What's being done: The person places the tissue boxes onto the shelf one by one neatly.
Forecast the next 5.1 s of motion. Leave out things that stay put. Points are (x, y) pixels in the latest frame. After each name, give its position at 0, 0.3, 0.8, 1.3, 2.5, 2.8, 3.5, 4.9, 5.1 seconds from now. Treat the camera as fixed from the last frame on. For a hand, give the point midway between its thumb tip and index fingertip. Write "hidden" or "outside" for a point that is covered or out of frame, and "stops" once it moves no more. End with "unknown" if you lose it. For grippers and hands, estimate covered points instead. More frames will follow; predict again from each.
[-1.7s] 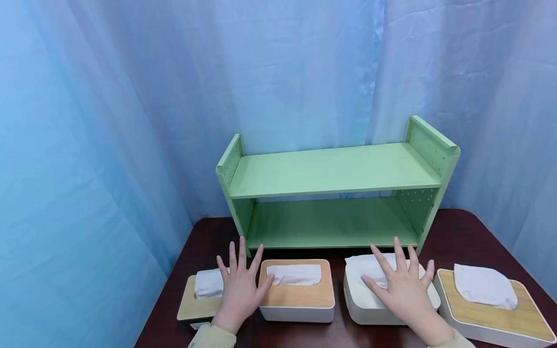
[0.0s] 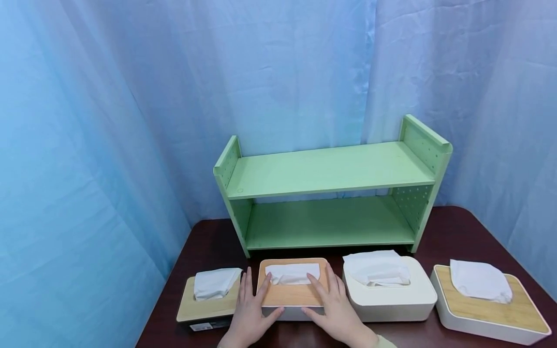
white tissue box with orange-brown wooden lid: (294, 288) (294, 288) (294, 288) (295, 287) (289, 241) (290, 238) (290, 233) stops
left hand: (283, 288) (284, 288) (283, 288) (283, 288) (278, 243) (281, 239) (281, 232) (280, 250) (283, 253)
right hand: (308, 289) (309, 290) (312, 293) (312, 292) (306, 241) (308, 238) (311, 232) (322, 251) (319, 257)

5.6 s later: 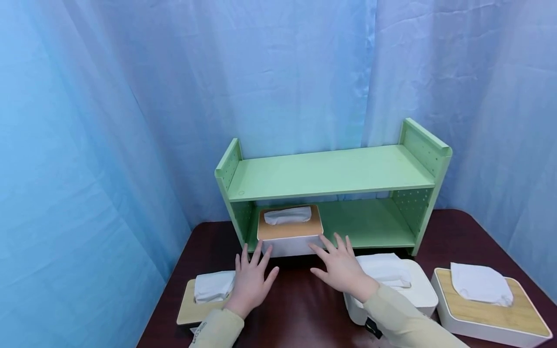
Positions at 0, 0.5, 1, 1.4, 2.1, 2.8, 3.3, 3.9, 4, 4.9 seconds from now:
white tissue box with orange-brown wooden lid: (290, 230) (289, 225) (289, 219) stops
right hand: (314, 256) (311, 248) (311, 241) (309, 235) (310, 234) (313, 242) (325, 255) (350, 272) (364, 274) (412, 281)

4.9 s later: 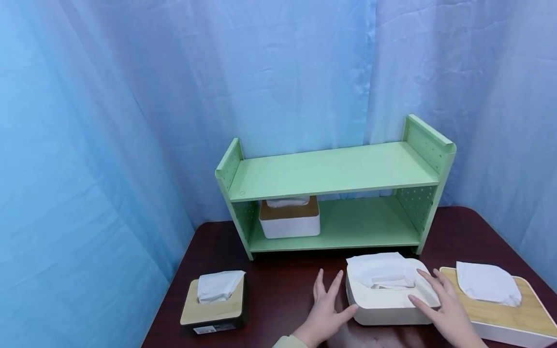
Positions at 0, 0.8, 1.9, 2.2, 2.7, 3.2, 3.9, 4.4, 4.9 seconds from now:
all-white rounded tissue box: (393, 290) (393, 290) (389, 291) (385, 292) (381, 277) (372, 251) (370, 242) (368, 235) (366, 231)
left hand: (354, 285) (368, 291) (366, 294) (363, 294) (358, 284) (352, 262) (351, 249) (351, 236) (348, 231)
right hand: (416, 281) (412, 291) (408, 293) (404, 294) (399, 282) (392, 258) (390, 246) (389, 235) (388, 231)

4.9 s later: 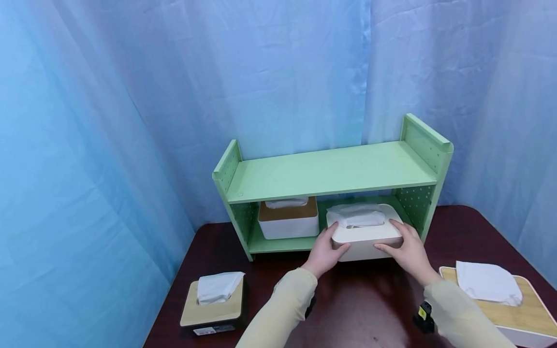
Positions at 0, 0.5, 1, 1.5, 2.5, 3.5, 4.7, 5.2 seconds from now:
all-white rounded tissue box: (365, 231) (365, 231) (365, 231) (365, 231) (362, 220) (359, 214) stops
left hand: (347, 231) (342, 239) (359, 261) (357, 259) (354, 244) unknown
right hand: (386, 231) (389, 240) (385, 253) (387, 249) (384, 236) (379, 228) (376, 261) (375, 275)

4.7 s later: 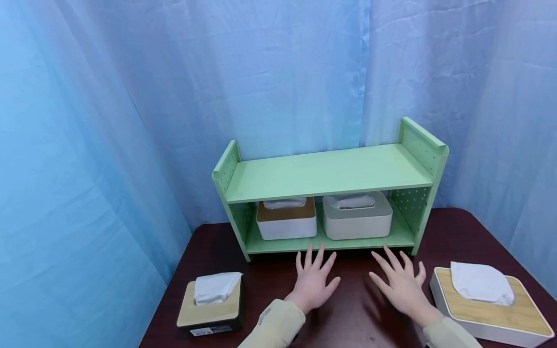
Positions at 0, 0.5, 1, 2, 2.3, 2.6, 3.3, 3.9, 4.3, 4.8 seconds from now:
black tissue box with light wooden lid: (211, 305) (211, 305) (211, 305) (212, 305) (211, 304) (211, 305) (228, 307) (254, 306) (272, 302) (287, 299)
left hand: (341, 263) (325, 280) (294, 285) (206, 308) (205, 308) (204, 304) (219, 307) (245, 306) (262, 303) (276, 300)
right hand: (373, 261) (372, 275) (366, 282) (348, 279) (327, 274) (305, 274) (287, 293) (285, 304) (290, 302) (303, 300)

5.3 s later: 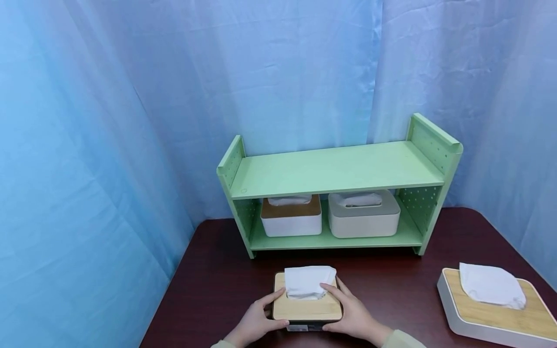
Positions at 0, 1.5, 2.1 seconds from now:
black tissue box with light wooden lid: (307, 300) (308, 280) (303, 254)
left hand: (292, 302) (289, 287) (281, 265)
right hand: (324, 303) (331, 284) (330, 258)

